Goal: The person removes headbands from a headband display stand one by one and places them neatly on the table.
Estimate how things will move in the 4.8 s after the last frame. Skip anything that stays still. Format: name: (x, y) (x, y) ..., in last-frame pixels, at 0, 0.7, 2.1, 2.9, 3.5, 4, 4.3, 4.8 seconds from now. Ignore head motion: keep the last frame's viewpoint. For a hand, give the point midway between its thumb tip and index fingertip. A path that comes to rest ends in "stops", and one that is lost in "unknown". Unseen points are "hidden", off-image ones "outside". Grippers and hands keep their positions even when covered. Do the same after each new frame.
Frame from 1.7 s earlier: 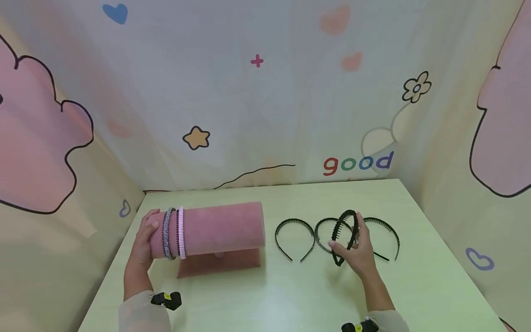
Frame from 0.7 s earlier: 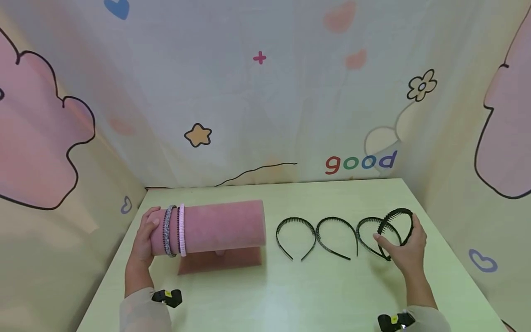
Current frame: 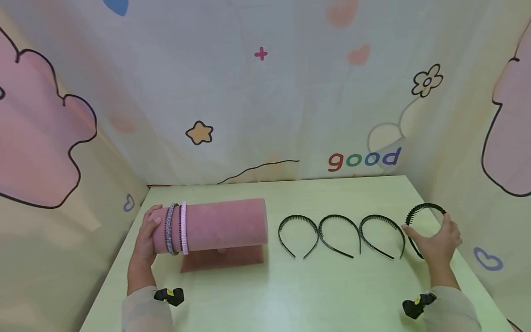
right hand: (418, 217) (423, 228) (416, 230) (414, 229) (399, 224) (364, 220) (346, 219) (314, 214)

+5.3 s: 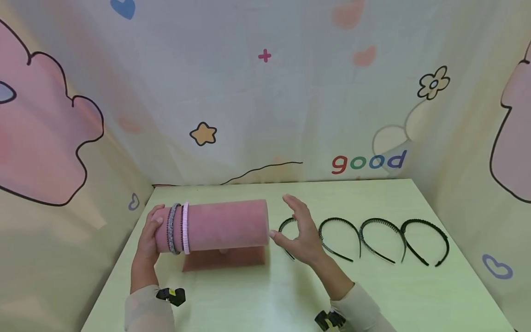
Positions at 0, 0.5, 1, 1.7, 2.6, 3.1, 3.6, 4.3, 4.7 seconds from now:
pale pink headband: (185, 228) (185, 228) (185, 228) (185, 228) (186, 229) (195, 230) (209, 229) (226, 228) (227, 227)
right hand: (281, 212) (248, 198) (222, 196) (191, 206) (190, 218) (198, 216) (212, 215) (228, 214) (229, 215)

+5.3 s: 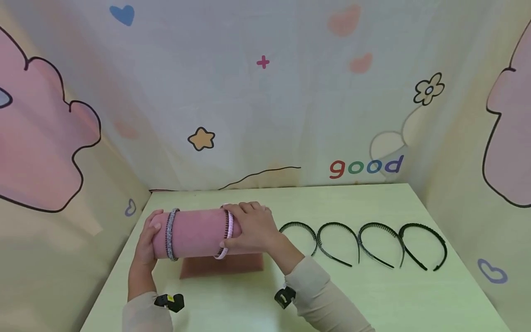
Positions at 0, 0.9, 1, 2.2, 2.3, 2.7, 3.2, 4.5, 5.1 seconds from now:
pale pink headband: (228, 233) (235, 232) (235, 233) (247, 231) (248, 230) (252, 231) (258, 230) (268, 230) (282, 233)
right hand: (229, 220) (235, 221) (236, 221) (247, 220) (248, 220) (253, 222) (257, 222) (267, 220) (283, 224)

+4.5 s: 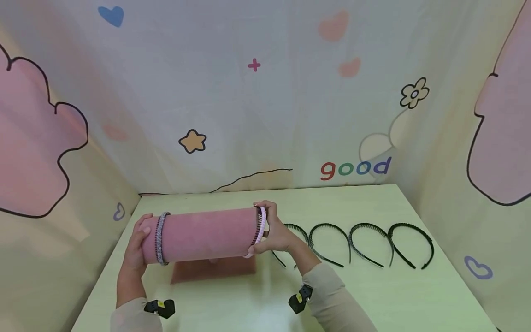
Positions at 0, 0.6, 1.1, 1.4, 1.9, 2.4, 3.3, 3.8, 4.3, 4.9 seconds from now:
pale pink headband: (261, 231) (274, 234) (280, 245) (281, 259) (293, 276) (295, 284) (290, 288) (292, 292) (288, 291) (287, 290)
right hand: (259, 221) (275, 225) (286, 229) (286, 242) (293, 254) (296, 263) (288, 266) (291, 269) (296, 269) (294, 258)

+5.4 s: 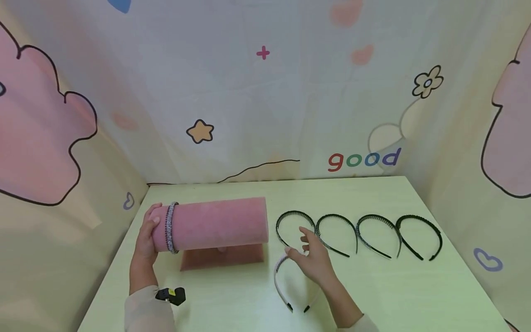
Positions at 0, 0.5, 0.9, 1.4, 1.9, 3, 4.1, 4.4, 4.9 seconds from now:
right hand: (294, 233) (286, 219) (279, 214) (261, 203) (239, 203) (186, 201) (174, 221) (176, 220) (180, 220)

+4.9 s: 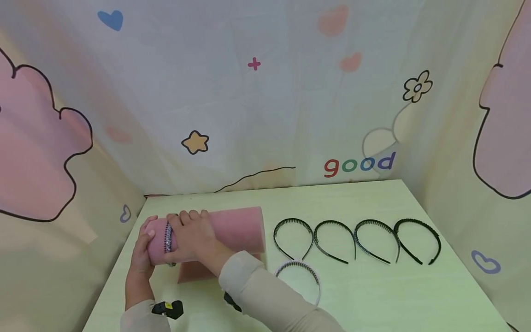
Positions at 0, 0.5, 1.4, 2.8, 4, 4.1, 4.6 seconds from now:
gray glittery headband: (168, 239) (173, 238) (183, 238) (199, 237) (202, 237) (203, 236) (208, 236)
right hand: (175, 231) (180, 231) (189, 228) (203, 224) (207, 224) (208, 224) (212, 223)

